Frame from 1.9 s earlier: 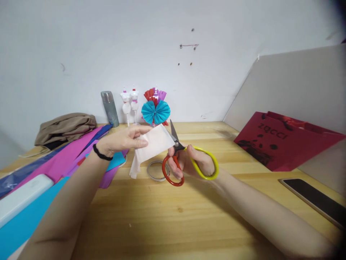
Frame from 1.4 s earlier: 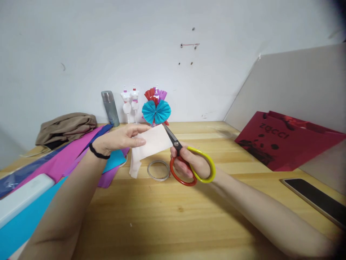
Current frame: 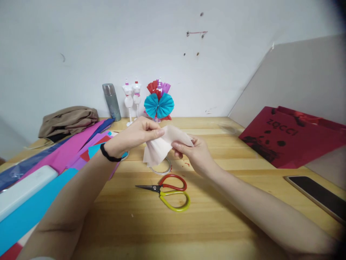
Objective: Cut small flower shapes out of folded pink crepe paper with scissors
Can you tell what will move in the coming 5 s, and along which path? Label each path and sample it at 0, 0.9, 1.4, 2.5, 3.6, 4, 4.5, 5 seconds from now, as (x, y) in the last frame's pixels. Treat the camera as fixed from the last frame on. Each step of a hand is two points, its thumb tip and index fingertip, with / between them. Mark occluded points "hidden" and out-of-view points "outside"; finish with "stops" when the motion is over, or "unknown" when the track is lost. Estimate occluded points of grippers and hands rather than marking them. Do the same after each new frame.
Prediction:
pale pink crepe paper strip: (173, 137) (169, 136) (168, 141) (167, 139) (167, 147) (170, 149) (174, 147) (173, 146)
pale pink crepe paper offcut: (155, 150) (155, 144) (115, 130) (125, 139) stops
left hand: (169, 133)/(156, 144) (163, 127)/(158, 133) (109, 119)/(106, 121) (160, 139)/(160, 141) (162, 133)/(168, 134) (162, 136)/(168, 131) (175, 137)/(169, 142) (171, 142)/(167, 144)
right hand: (170, 143)/(176, 149) (173, 140)/(173, 143) (179, 138)/(179, 139) (189, 131)/(183, 141) (182, 129)/(165, 139) (171, 141)/(168, 143) (173, 139)/(173, 140) (173, 140)/(169, 138)

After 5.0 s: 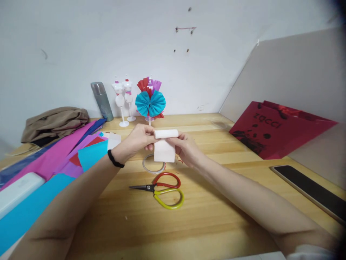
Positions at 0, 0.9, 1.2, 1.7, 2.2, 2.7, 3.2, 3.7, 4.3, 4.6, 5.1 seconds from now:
pale pink crepe paper strip: (165, 144) (170, 144) (169, 143) (160, 147) (167, 155) (166, 149) (162, 147) (155, 131) stops
left hand: (163, 141)/(159, 143) (163, 144)/(166, 141) (164, 139)/(171, 129) (160, 125)/(157, 130) (167, 166)/(172, 135) (158, 143)/(165, 138) (158, 137)/(151, 142) (147, 123)/(142, 129) (145, 128)/(140, 133) (144, 125)/(139, 130) (143, 125)/(137, 131)
right hand: (164, 139)/(161, 137) (171, 138)/(169, 136) (165, 139)/(167, 136) (159, 150)/(161, 147) (165, 151)/(164, 149) (163, 144)/(168, 147) (162, 149)/(168, 151) (168, 134)/(172, 137) (172, 129)/(176, 133) (172, 127)/(177, 133) (170, 130)/(176, 135)

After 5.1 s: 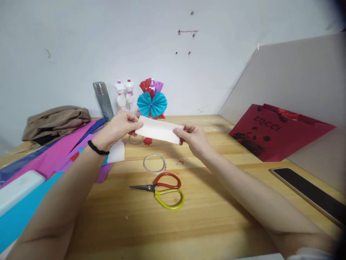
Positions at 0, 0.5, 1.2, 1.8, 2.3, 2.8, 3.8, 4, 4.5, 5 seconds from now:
pale pink crepe paper strip: (158, 131) (155, 146) (160, 142) (165, 143) (163, 145) (163, 146) (161, 150) (162, 147) (173, 134) (175, 128)
right hand: (172, 130)/(178, 136) (168, 140)/(173, 143) (170, 138)/(170, 144) (172, 133)/(175, 139) (169, 135)/(174, 144) (169, 137)/(172, 141) (169, 136)/(170, 142) (170, 135)/(172, 141) (185, 120)/(187, 127) (190, 115)/(191, 122)

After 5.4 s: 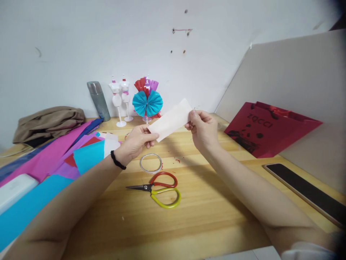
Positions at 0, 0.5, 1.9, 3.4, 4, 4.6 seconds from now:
pale pink crepe paper strip: (170, 121) (170, 119) (165, 134) (160, 139) (156, 141) (157, 143)
left hand: (161, 137)/(157, 135) (158, 128)/(153, 132) (167, 132)/(166, 136) (159, 134)/(159, 132) (158, 131)/(159, 127) (161, 137)/(161, 141)
right hand: (189, 109)/(190, 119) (189, 109)/(191, 119) (169, 126)/(173, 133) (169, 137)/(168, 134) (170, 138)/(164, 139) (169, 138)/(163, 139)

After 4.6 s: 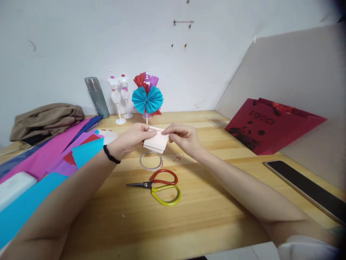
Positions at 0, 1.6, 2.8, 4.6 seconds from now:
pale pink crepe paper strip: (157, 140) (157, 136) (146, 127) (149, 129)
left hand: (162, 134)/(161, 138) (155, 136)/(148, 140) (150, 123)/(148, 125) (138, 112)/(143, 134)
right hand: (169, 136)/(163, 136) (162, 129)/(164, 136) (154, 119)/(153, 111) (154, 125)/(160, 131)

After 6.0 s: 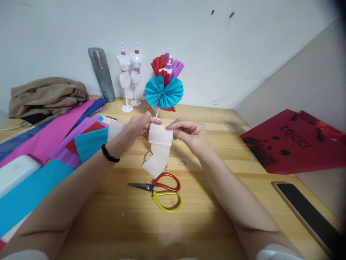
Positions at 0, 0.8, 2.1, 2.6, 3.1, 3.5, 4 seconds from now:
left hand: (154, 115)/(161, 125) (160, 126)/(154, 135) (164, 124)/(157, 135) (163, 123)/(155, 136) (159, 124)/(154, 133) stops
right hand: (171, 132)/(168, 132) (163, 133)/(164, 126) (167, 125)/(170, 132) (166, 124)/(169, 134) (162, 129)/(167, 138) (160, 133)/(162, 138) (161, 134)/(162, 135)

